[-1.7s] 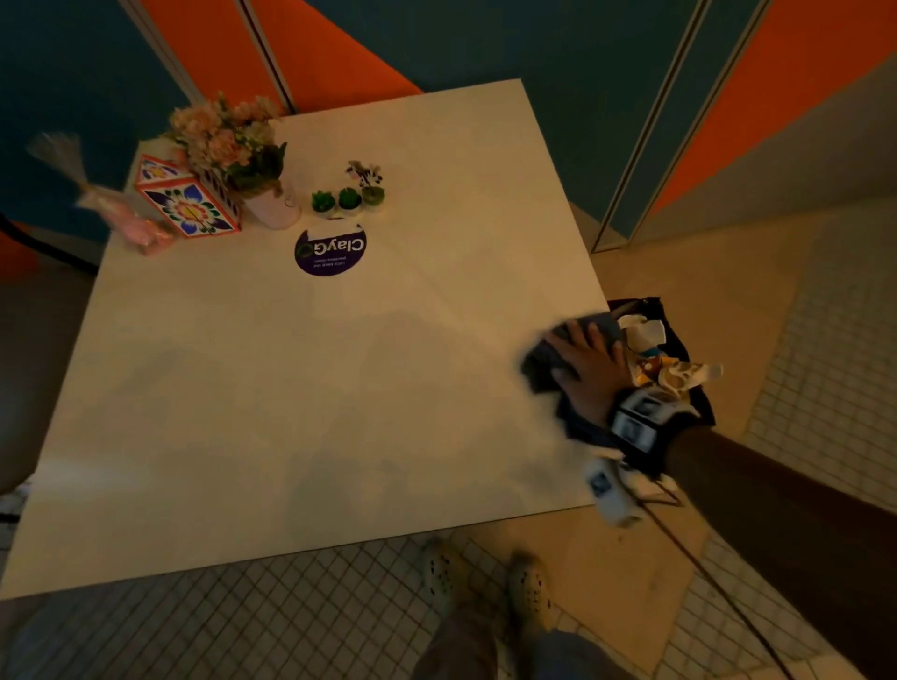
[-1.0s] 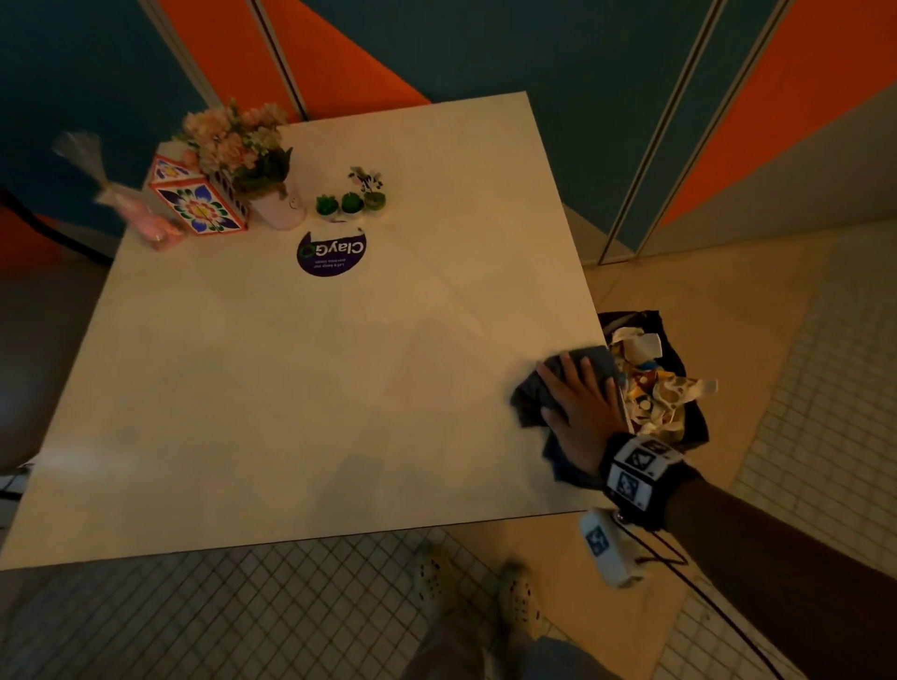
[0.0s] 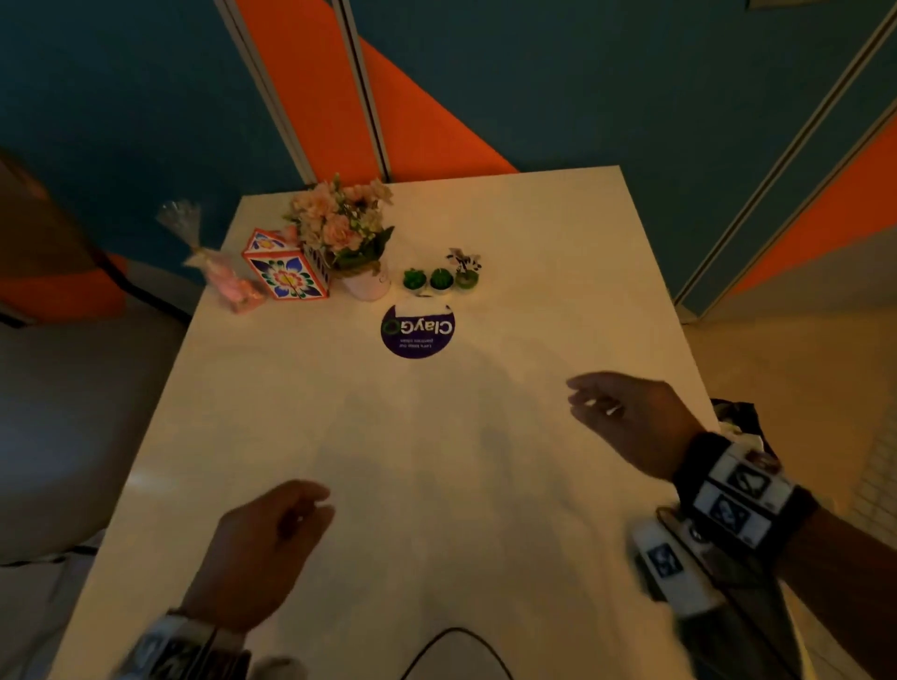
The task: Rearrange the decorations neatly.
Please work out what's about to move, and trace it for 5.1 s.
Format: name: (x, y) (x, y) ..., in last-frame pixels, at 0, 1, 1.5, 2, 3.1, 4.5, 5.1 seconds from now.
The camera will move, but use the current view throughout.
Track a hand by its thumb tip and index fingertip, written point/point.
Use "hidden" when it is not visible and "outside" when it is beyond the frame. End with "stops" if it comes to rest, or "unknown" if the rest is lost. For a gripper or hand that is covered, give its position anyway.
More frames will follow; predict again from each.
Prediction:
small green succulent in white pot: (413, 280) (413, 280) (413, 280) (413, 280) (413, 280) (420, 280) (472, 315)
small dark green succulent in white pot: (442, 280) (442, 280) (447, 281) (448, 285) (504, 311) stops
tiny potted plant with white blossoms: (465, 269) (465, 269) (466, 274) (507, 275) (539, 298) stops
left hand: (331, 514)/(334, 503) (433, 288)/(427, 256) (444, 282)/(450, 263) (444, 291)/(447, 275) (510, 321)/(509, 287) (415, 291)/(420, 266) (474, 323)/(476, 299)
right hand: (574, 411)/(564, 389) (471, 294)/(482, 262) (461, 289)/(467, 269) (498, 295)/(506, 274) (529, 317)/(533, 295) (561, 339)/(574, 321) (579, 399)/(591, 394)

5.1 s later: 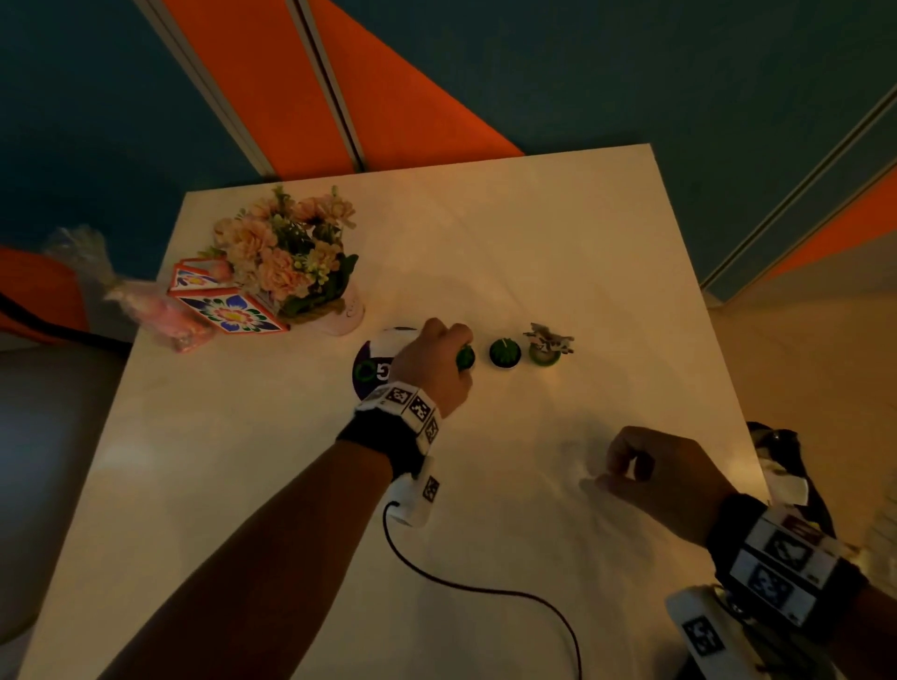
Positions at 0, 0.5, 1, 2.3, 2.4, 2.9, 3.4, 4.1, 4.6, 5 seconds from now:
pot of pink flowers: (292, 261) (292, 261) (292, 261) (338, 278) (352, 280) (378, 306) (385, 311) stops
left hand: (466, 370)/(468, 337) (470, 372)/(470, 332) (315, 355)/(290, 338) (369, 344)/(335, 309) (379, 348)/(345, 309) (404, 375)/(367, 331) (417, 378)/(389, 334) (412, 384)/(386, 340) (176, 317)/(149, 279) (204, 318)/(185, 245)
right hand: (598, 483)/(616, 481) (581, 485)/(596, 481) (390, 371)/(395, 344) (360, 334)/(388, 288) (375, 336)/(401, 287) (385, 370)/(419, 302) (378, 381)/(420, 300) (399, 385)/(425, 305) (285, 466)/(290, 448) (224, 343)/(244, 274)

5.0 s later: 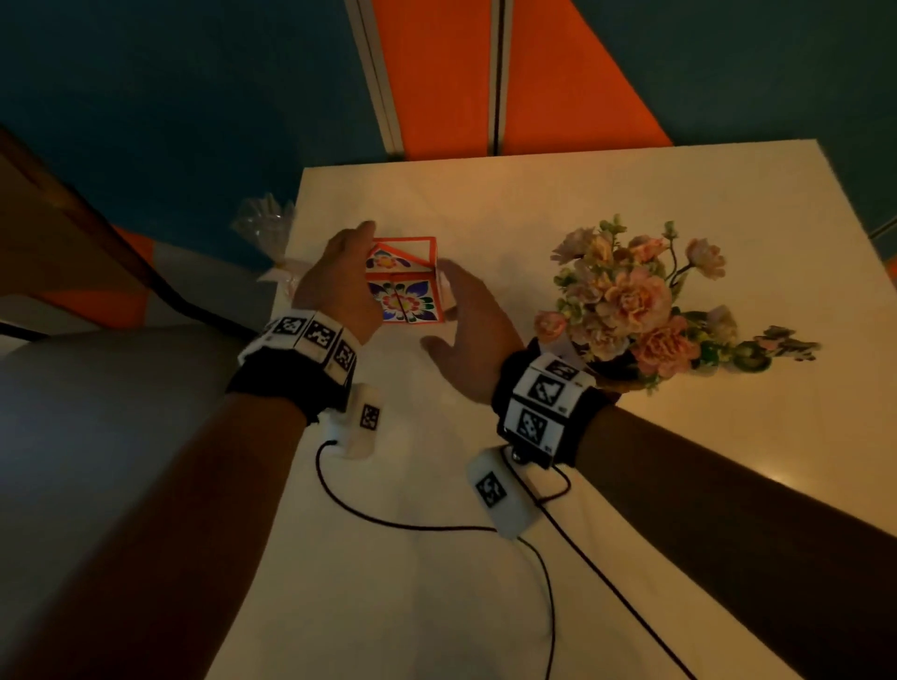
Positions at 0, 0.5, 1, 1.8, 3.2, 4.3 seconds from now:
colorful house-shaped box: (402, 282) (411, 297) (452, 337) (477, 348) stops
pink figurine in cellophane: (287, 278) (287, 278) (287, 278) (287, 278) (325, 319) (387, 346)
left hand: (379, 304)/(365, 223) (404, 319)/(397, 265) (447, 359)/(452, 300) (464, 371)/(476, 311) (363, 323)/(348, 316) (421, 359)/(389, 328)
right hand: (423, 334)/(443, 258) (433, 304)/(434, 241) (484, 360)/(473, 287) (505, 367)/(503, 294) (516, 358)/(502, 294) (513, 351)/(494, 289)

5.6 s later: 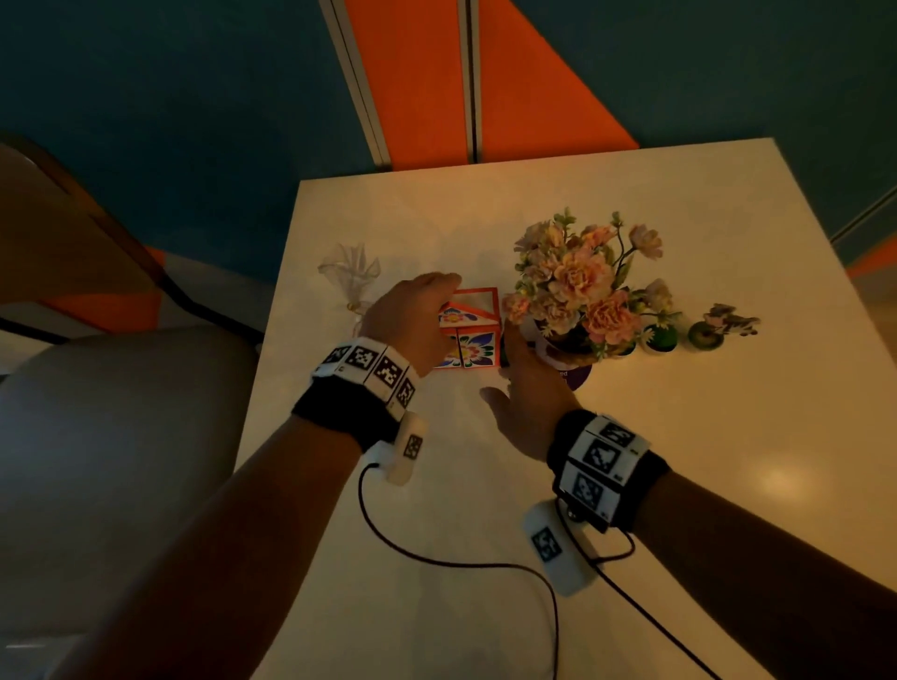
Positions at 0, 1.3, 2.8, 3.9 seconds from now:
pot of pink flowers: (583, 290) (580, 294) (558, 288) (558, 288)
left hand: (455, 338)/(456, 273) (585, 376)/(553, 337) (644, 357)/(636, 319) (676, 350)/(668, 302)
right hand: (475, 385)/(498, 306) (570, 352)/(585, 311) (673, 357)/(649, 311) (707, 356)/(720, 313)

